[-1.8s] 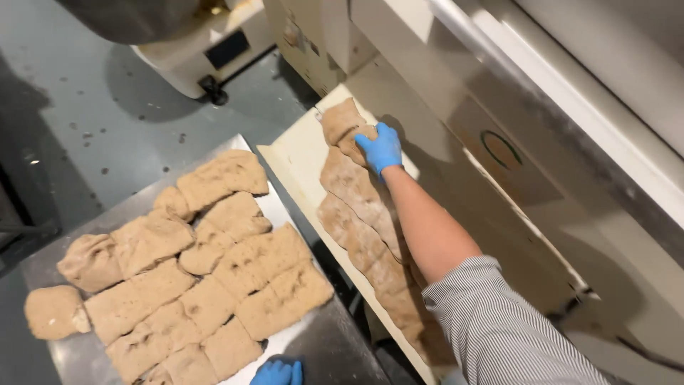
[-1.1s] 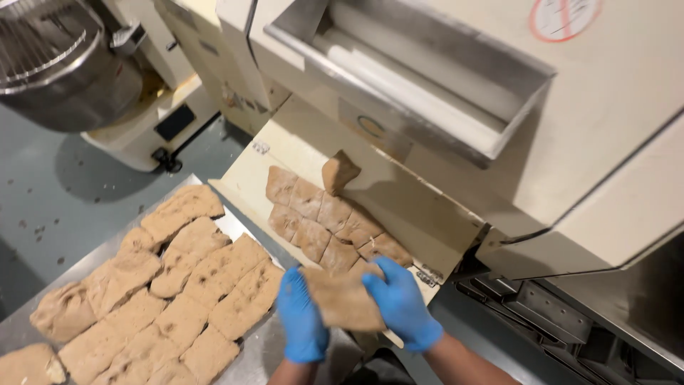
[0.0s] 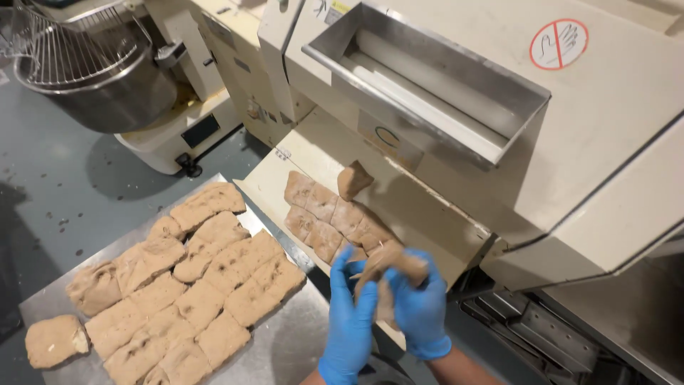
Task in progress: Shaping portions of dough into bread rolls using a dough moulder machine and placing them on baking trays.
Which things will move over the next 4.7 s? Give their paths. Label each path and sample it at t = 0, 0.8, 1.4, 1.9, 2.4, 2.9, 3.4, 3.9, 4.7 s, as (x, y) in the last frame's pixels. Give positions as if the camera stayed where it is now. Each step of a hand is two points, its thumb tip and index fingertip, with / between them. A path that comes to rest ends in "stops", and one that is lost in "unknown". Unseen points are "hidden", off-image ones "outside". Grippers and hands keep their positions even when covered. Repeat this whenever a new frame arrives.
brown dough portion: (389, 269) (447, 95) hidden hidden hidden hidden hidden hidden hidden
brown dough portion: (354, 180) (354, 180) (357, 193) (291, 266) (315, 356) (357, 336) (349, 299) (378, 303) (457, 117)
left hand: (381, 293)/(362, 263) (323, 307)/(329, 295) (309, 352)/(313, 342) (254, 273)/(242, 256) (235, 355)/(286, 367) (361, 349)/(359, 325) (326, 296)/(330, 279) (335, 300)/(338, 274) (306, 324)/(303, 314)
right hand: (394, 271)/(398, 260) (462, 106)/(462, 89) (349, 184)/(366, 178) (296, 255)/(294, 233) (329, 328)/(313, 311) (334, 321)/(350, 309) (345, 299)/(353, 279) (358, 285)/(366, 271) (387, 244)/(388, 229)

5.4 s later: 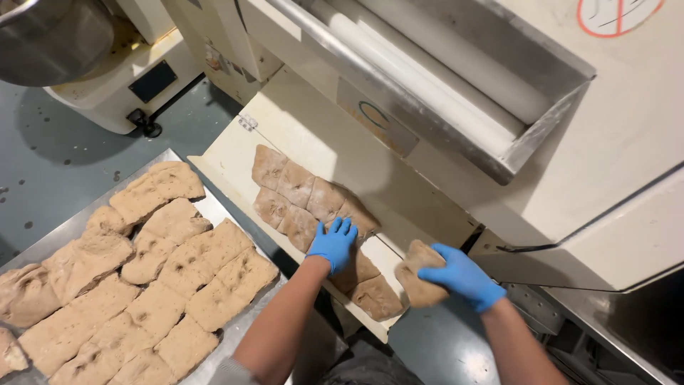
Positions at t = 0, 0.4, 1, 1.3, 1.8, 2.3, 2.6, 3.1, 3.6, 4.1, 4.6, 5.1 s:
brown dough portion: hidden hidden hidden (351, 213) (351, 213) (351, 213) (351, 213) (361, 185) (236, 350) (282, 376) (288, 384) outside
brown dough portion: (421, 274) (390, 276) outside outside (315, 321) (350, 303) (438, 21) (453, 59) stops
left hand: (345, 248)/(354, 226) (377, 271)/(374, 257) outside/(310, 348) outside/(312, 345) (286, 328)/(268, 297) (276, 320)/(277, 278) (255, 318)/(258, 296) outside/(235, 369) (201, 326)/(193, 325) outside/(257, 383) outside outside
right hand: (423, 272)/(417, 259) (415, 254)/(403, 240) outside/(292, 369) (310, 336)/(317, 330) (311, 320)/(322, 299) (333, 299)/(332, 280) (450, 19)/outside (355, 197)/(373, 187) (246, 355)/(245, 329) outside/(282, 348) outside/(296, 350) outside/(295, 344)

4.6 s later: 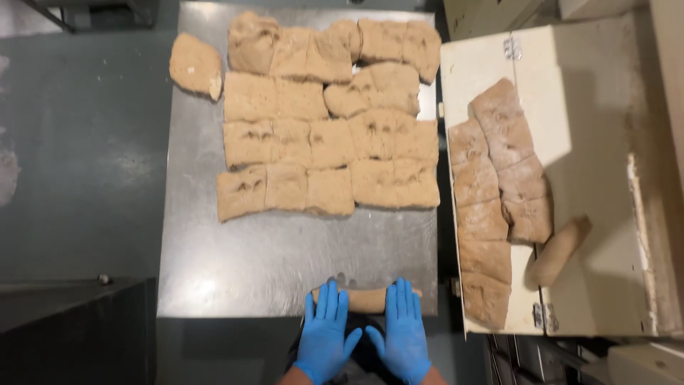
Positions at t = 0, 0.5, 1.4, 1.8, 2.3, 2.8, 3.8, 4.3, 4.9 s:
brown dough portion: (366, 299) (365, 300) (385, 261) outside outside outside hidden hidden hidden
brown dough portion: outside outside outside outside outside outside outside outside (571, 204)
left hand: (363, 325)/(341, 283) (352, 316)/(331, 271) (376, 283)/(373, 227) outside outside outside outside outside (338, 356)/(344, 344)
right hand: (369, 321)/(394, 282) (372, 319)/(402, 278) (414, 250)/(448, 227) outside outside outside outside outside (553, 208)/(565, 200)

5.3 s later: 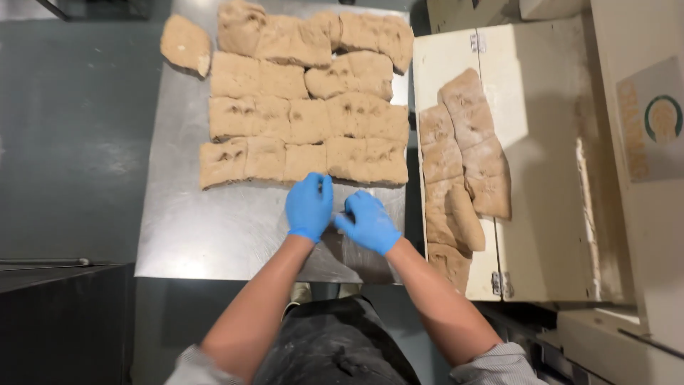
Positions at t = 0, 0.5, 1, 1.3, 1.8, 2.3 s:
brown dough portion: (338, 217) (328, 242) (322, 253) (324, 208) (326, 222) (332, 229)
left hand: (331, 186)/(323, 192) (331, 253)/(312, 218) (317, 299)/(307, 255) (320, 203)/(288, 172) (318, 246)/(319, 203) (321, 252)/(327, 211)
right hand: (337, 224)/(348, 212) (334, 251)/(359, 223) (330, 293)/(351, 250) (338, 197)/(373, 165) (344, 225)/(359, 186) (349, 230)/(374, 194)

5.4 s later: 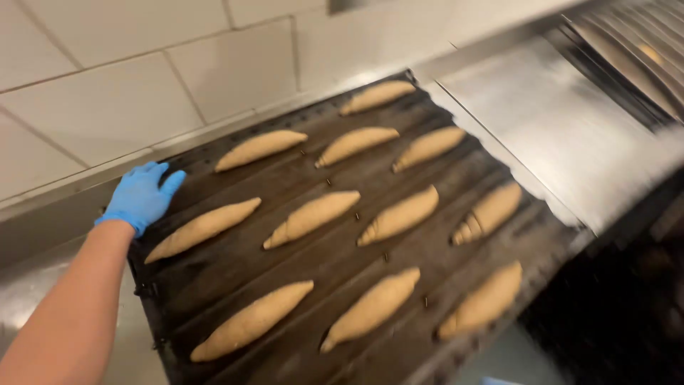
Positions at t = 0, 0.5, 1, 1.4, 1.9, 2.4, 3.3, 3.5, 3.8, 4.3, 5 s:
brown dough portion: (376, 96) (372, 105) (461, 120) outside outside outside hidden hidden hidden hidden hidden
brown dough portion: (260, 149) (251, 155) (337, 193) (571, 232) outside outside hidden hidden hidden hidden hidden
dark grooved baking tray: (347, 235) (321, 225) (442, 304) outside outside outside hidden hidden hidden hidden hidden

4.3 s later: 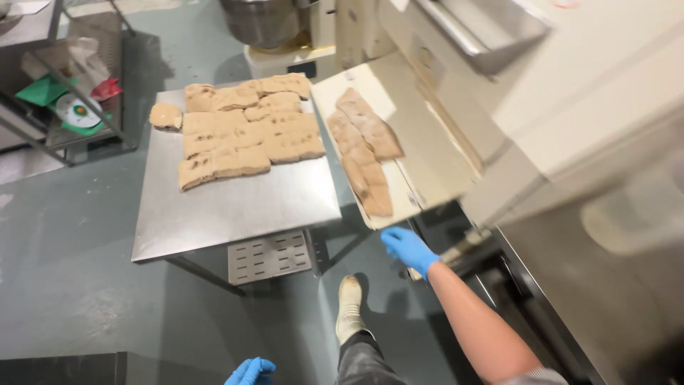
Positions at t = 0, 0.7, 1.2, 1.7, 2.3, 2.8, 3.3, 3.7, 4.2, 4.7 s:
brown dough portion: (356, 178) (285, 155) (263, 186) (261, 189) (267, 196) (284, 173) (585, 291) outside outside hidden
left hand: (257, 357)/(267, 364) (245, 201)/(249, 209) (275, 218)/(265, 197) (271, 223)/(257, 204) (265, 242)/(260, 214) (279, 194)/(282, 180) (517, 309)/(551, 305) outside (623, 338)/(633, 323) (335, 240)/(335, 234)
right hand: (383, 237)/(382, 236) (292, 178)/(305, 167) (282, 219)/(287, 198) (281, 224)/(292, 196) (292, 223)/(298, 195) (363, 195)/(372, 183) (536, 314)/(580, 283) outside outside (489, 222)/(480, 217)

